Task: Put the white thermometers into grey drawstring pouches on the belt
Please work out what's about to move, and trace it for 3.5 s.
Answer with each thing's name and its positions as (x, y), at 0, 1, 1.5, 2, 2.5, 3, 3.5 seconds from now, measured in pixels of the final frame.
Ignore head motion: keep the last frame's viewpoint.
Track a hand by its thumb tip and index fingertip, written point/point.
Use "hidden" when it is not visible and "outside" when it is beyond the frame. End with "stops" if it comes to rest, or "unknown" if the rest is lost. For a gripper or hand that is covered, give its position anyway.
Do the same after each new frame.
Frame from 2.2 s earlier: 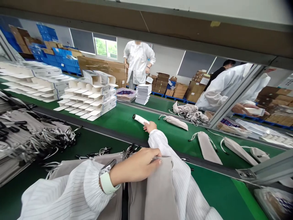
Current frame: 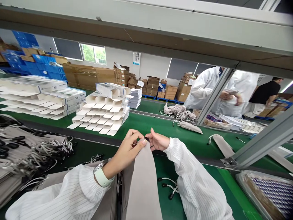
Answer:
grey drawstring pouch: (144, 183) (140, 190) (163, 180) (170, 182) (183, 185) (190, 160) (197, 132)
left hand: (146, 140)/(144, 143) (141, 139)/(136, 143) (150, 158)/(132, 165) (152, 156)/(137, 174) (164, 184)/(142, 203) (148, 151)/(149, 156) (145, 185)/(151, 183)
right hand: (150, 128)/(146, 142) (143, 138)/(140, 158) (167, 120)/(164, 128) (163, 126)/(157, 133) (174, 122)/(169, 127) (186, 135)/(178, 129) (194, 133)/(200, 132)

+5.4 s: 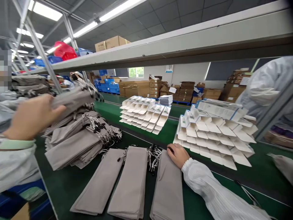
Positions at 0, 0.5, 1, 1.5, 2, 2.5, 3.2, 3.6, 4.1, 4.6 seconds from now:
bundle of grey drawstring pouches: (71, 101) (201, 143) (207, 204) (200, 191) (197, 192) (195, 200) (197, 203) stops
left hand: (64, 106)/(52, 106) (191, 159)/(194, 147) (169, 211)/(180, 200) (172, 214)/(179, 206) (203, 173)/(206, 162) (213, 210)/(213, 178) (210, 211)/(208, 176) (195, 179)/(182, 172) (160, 129)/(160, 138) (185, 176)/(191, 168)
right hand: (168, 148)/(167, 149) (217, 123)/(202, 121) (200, 167)/(201, 163) (196, 163)/(203, 163) (206, 177)/(199, 179) (212, 214)/outside (190, 154)/(191, 163) (190, 158)/(194, 168) (190, 160)/(194, 170) (189, 162)/(189, 166)

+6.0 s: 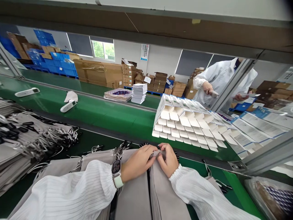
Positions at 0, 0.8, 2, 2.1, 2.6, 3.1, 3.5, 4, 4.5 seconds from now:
grey drawstring pouch: (167, 189) (174, 191) (170, 188) stops
left hand: (155, 157)/(160, 152) (156, 158)/(161, 149) (157, 159)/(159, 151) (157, 158)/(158, 152) (156, 155)/(156, 157) (156, 160)/(155, 161) stops
right hand: (162, 155)/(161, 152) (165, 149)/(168, 156) (160, 147)/(158, 152) (159, 149)/(158, 154) stops

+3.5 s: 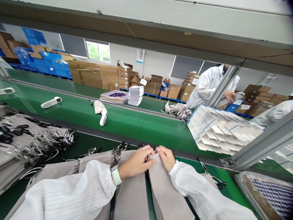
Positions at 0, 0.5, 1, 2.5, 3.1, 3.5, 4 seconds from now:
white thermometer: (103, 117) (103, 117) (103, 117) (128, 120) (175, 123) (175, 143) hidden
grey drawstring pouch: (168, 188) (167, 187) (167, 186) (150, 173) (172, 182) (178, 181) (196, 186)
left hand: (154, 160)/(154, 159) (154, 159)/(154, 159) (154, 160)/(154, 159) (153, 159)/(156, 157) (154, 152)/(156, 158) (150, 146)/(148, 148) (153, 147)/(144, 161)
right hand: (158, 148)/(156, 156) (157, 148)/(156, 155) (157, 148)/(156, 156) (132, 129)/(134, 123) (165, 135)/(171, 115) (156, 136)/(155, 141) (179, 120)/(176, 128)

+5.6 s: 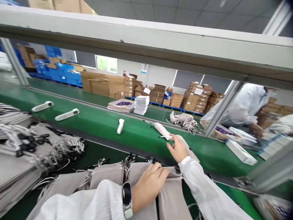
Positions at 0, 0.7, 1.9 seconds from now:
white thermometer: (120, 126) (133, 130) (173, 152)
grey drawstring pouch: (173, 197) (167, 193) (181, 215)
left hand: (162, 180)/(166, 180) (164, 179)/(167, 178) (163, 164)/(163, 166)
right hand: (168, 143)/(168, 135) (134, 133)/(136, 129) (164, 151)/(164, 152)

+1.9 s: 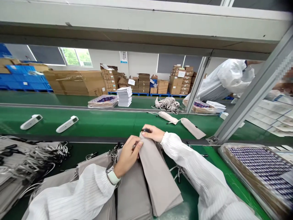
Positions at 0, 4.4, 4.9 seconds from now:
grey drawstring pouch: (159, 174) (174, 131) (174, 131)
white thermometer: (67, 124) (67, 124) (126, 126)
grey drawstring pouch: (134, 186) (132, 186) (133, 180)
left hand: (142, 143)/(144, 145) (136, 149)/(137, 146) (139, 150)/(135, 153)
right hand: (141, 133)/(144, 134) (137, 153)/(140, 151) (127, 127)/(129, 125)

